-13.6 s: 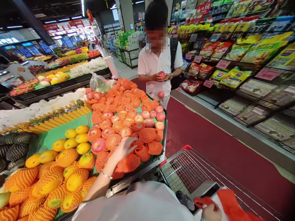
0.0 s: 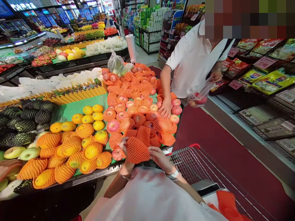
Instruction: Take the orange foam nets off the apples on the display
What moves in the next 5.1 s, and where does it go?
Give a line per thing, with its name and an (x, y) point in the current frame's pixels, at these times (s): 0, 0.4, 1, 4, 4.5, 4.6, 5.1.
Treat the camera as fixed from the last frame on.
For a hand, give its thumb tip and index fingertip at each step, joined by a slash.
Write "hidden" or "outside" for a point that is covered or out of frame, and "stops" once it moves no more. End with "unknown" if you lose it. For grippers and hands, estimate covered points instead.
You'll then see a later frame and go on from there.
apple in orange foam net: (137, 150) (140, 144) (149, 143) hidden hidden hidden hidden
red apple: hidden hidden hidden (165, 135) (150, 140) (150, 141) (153, 147)
right hand: (148, 152)/(146, 153) (151, 146)/(148, 152) (153, 151)/(148, 154) unknown

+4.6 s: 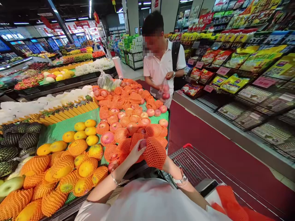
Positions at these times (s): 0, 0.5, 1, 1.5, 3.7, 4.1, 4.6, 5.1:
orange foam net: (155, 153) (151, 154) (149, 153) (142, 147) (138, 146) hidden hidden hidden
red apple: (144, 145) (148, 151) (147, 153) (144, 148) hidden hidden hidden hidden
orange foam net: hidden hidden hidden hidden hidden (143, 140) (137, 143) (141, 148)
left hand: (147, 147)/(146, 141) (149, 152)/(145, 141) (147, 158)/(143, 145) (134, 149)/(137, 145) (132, 149)/(133, 147) (135, 145)/(138, 144) (131, 148)/(124, 145) (133, 158)/(133, 154)
right hand: (155, 149)/(146, 148) (149, 157)/(142, 149) (154, 155)/(149, 155) (152, 151)/(150, 153) (154, 118)/(154, 114) (151, 137)/(149, 136) (147, 146)/(149, 143) (151, 144)/(150, 145)

